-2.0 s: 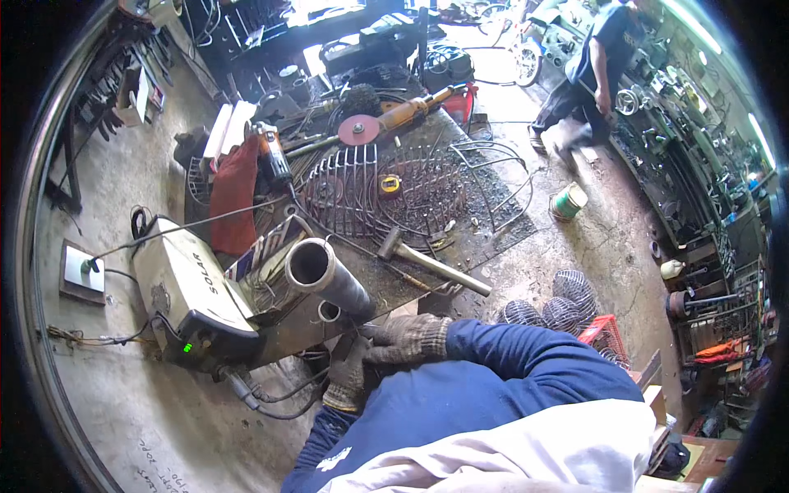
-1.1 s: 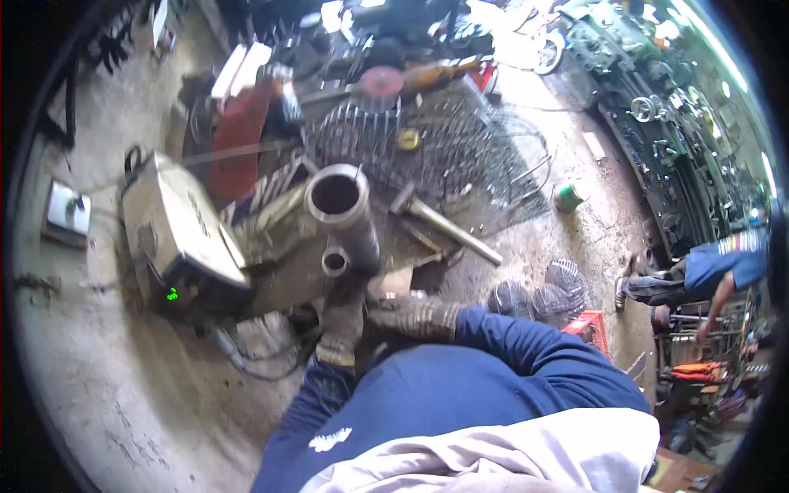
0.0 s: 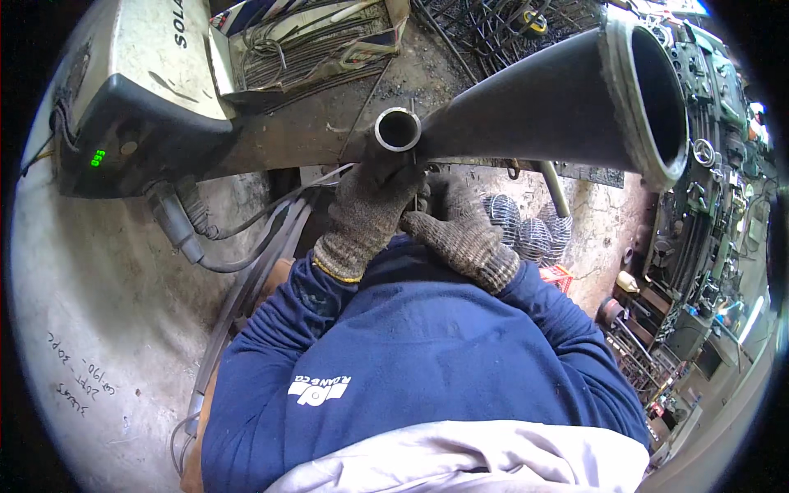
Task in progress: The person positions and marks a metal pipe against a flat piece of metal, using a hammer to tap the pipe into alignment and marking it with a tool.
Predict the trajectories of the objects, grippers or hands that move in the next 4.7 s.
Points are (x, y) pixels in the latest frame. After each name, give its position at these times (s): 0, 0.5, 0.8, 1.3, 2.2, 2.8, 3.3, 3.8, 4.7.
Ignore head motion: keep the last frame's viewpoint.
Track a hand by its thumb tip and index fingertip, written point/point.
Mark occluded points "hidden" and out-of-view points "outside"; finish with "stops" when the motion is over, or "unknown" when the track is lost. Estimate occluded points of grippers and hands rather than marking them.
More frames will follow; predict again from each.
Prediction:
thin bent metal rod: (415, 197) (420, 198) (420, 197) (418, 196) (376, 204) (354, 202) (362, 204) stops
left hand: (411, 181)/(419, 163) (425, 178)/(423, 156) (427, 175)/(425, 147) (415, 168)/(420, 156) (404, 168)/(413, 115) (390, 152)/(398, 113) (392, 154)/(402, 113) (388, 156)/(399, 113) (405, 144)/(404, 115)
right hand: (401, 218)/(415, 183) (407, 225)/(459, 136) (402, 224)/(456, 129) (399, 219)/(457, 126) (408, 197)/(468, 116) (385, 200)/(388, 188) (394, 211)/(395, 192) (391, 206)/(388, 183) (392, 205)/(397, 196)

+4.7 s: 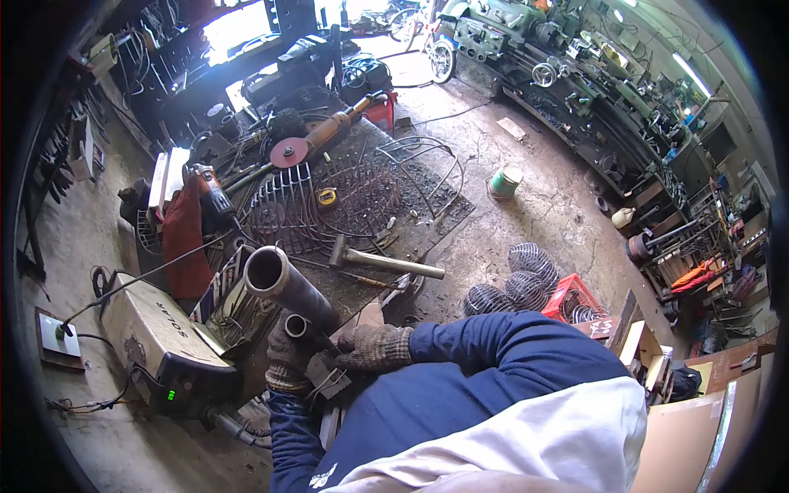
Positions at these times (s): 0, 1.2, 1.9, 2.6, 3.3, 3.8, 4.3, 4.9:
thin bent metal rod: (328, 376) (327, 373) hidden hidden hidden (353, 354) (339, 353) (341, 348)
left hand: (324, 328)/(311, 314) (344, 347)/(292, 310) (349, 336)/(275, 322) (350, 328)/(280, 316) (349, 328)/(311, 321) (339, 325)/(302, 316) (329, 341)/(310, 322) (333, 335)/(312, 315)
right hand: (342, 363)/(349, 357) (326, 352)/(316, 290) (351, 341)/(310, 300) (357, 341)/(314, 303) (348, 331)/(315, 306) (341, 293)/(330, 279) (342, 285)/(328, 274) (322, 272)/(305, 275)

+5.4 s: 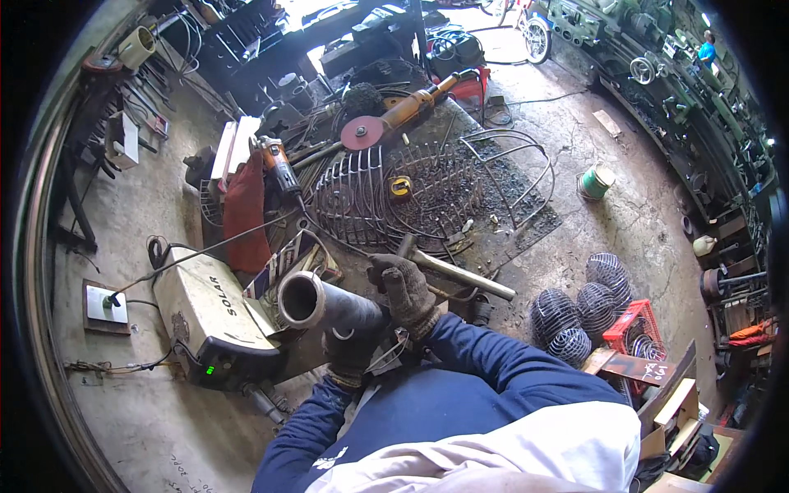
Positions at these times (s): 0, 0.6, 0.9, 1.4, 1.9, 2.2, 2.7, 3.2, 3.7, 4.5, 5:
thin bent metal rod: (390, 352) (389, 352) (389, 351) (392, 357) hidden hidden hidden (393, 331) (399, 319) stops
left hand: (383, 329)/(364, 309) (397, 342)/(387, 316) (364, 326)/(367, 302) (388, 324)/(371, 304) (396, 340)/(386, 314) (382, 341)/(374, 313) (387, 321)/(375, 299) (389, 343)/(369, 331) (383, 328)/(382, 316) (402, 334)/(395, 317) (399, 326)/(395, 310)
right hand: (393, 274)/(377, 259) (379, 263)/(359, 266) (378, 263)/(360, 261) (383, 255)/(366, 256) (379, 263)/(358, 272) (371, 263)/(354, 271) (404, 308)/(405, 295) (398, 303)/(396, 303) (403, 308)/(400, 303) (409, 328)/(402, 308) (400, 299)/(399, 299)

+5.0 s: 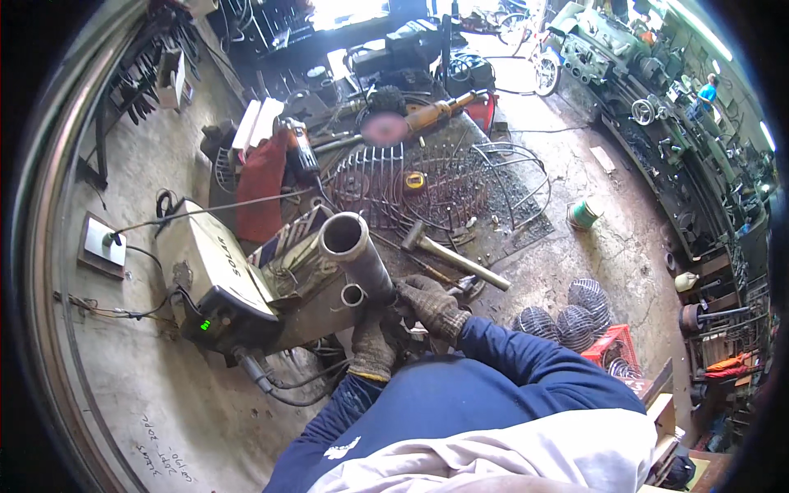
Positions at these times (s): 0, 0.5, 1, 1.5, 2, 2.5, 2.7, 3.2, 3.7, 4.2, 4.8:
thin bent metal rod: (392, 302) (389, 311) (385, 322) (382, 333) (389, 310) (396, 290) (396, 295) (391, 300) (401, 298) stops
left hand: (393, 311)/(390, 297) (382, 318)/(383, 311) (387, 326)/(382, 315) (390, 310)/(353, 281) (397, 319)/(371, 292) (380, 313)/(365, 290) (393, 312)/(368, 284) (394, 311)/(368, 283) (393, 307)/(364, 292) (395, 303)/(371, 291) (400, 310)/(358, 288)
right hand: (400, 282)/(396, 285) (397, 247)/(383, 240) (394, 248)/(379, 244) (388, 248)/(368, 244) (361, 244)/(341, 252) (404, 252)/(396, 231) (430, 269)/(419, 265) (400, 283)/(396, 282) (399, 299)/(395, 278) (402, 246)/(403, 230) (369, 238)/(369, 220)

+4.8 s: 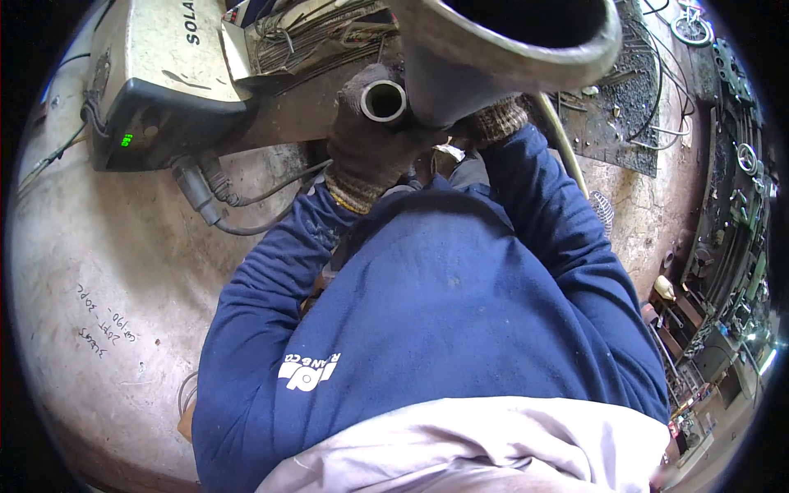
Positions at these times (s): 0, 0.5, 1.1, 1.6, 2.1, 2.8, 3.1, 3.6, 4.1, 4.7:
thin bent metal rod: (453, 116) (451, 118) (403, 141) (427, 172) (428, 155) (445, 123) (447, 122) (443, 125) (454, 118) (442, 126)
left hand: (445, 141)/(393, 82) (439, 134)/(397, 82) (433, 191)/(428, 167) (401, 150)/(408, 147) (406, 147)/(416, 139) (423, 118)/(429, 103) (427, 121)/(432, 106) (430, 135)/(406, 94) (445, 138)/(400, 84) (450, 141)/(394, 80)
right hand: (448, 21)/outside (467, 87)/(464, 77) (461, 146)/(453, 133) (475, 167)/(456, 147) (453, 137)/(454, 120) (465, 96)/(468, 80) (465, 99)/(468, 78) (469, 94)/(466, 79) (509, 72)/(494, 65) (456, 21)/(458, 11)

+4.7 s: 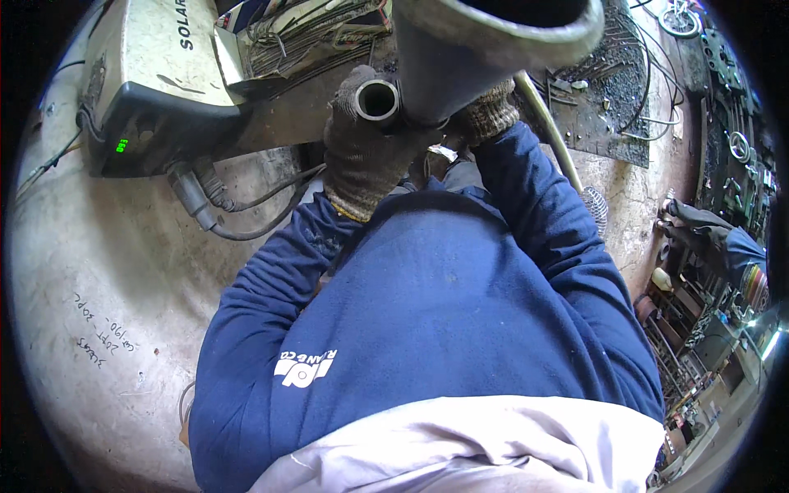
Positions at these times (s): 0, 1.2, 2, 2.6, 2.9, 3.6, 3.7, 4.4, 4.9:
metal-handled hammer: (544, 121) (569, 140) (487, 175) (516, 184) (514, 177) (502, 173) (519, 176) (551, 128) (540, 110)
thin bent metal rod: (435, 126) (446, 115) (444, 109) (446, 107) (443, 107) (445, 106) (445, 106) (446, 107) (436, 116)
left hand: (443, 140)/(386, 81) (434, 136)/(394, 80) (427, 120)/(401, 89) (436, 124)/(395, 80) (435, 124)/(404, 84) (432, 122)/(390, 82) (433, 121)/(389, 77) (439, 129)/(392, 77) (439, 123)/(391, 88)
right hand: (446, 21)/(447, 11) (566, 108)/(550, 97) (495, 139)/(471, 141) (519, 147)/(503, 141) (528, 136)/(504, 139) (512, 139)/(490, 136) (524, 143)/(502, 141) (533, 117)/(547, 95) (457, 87)/(451, 83)

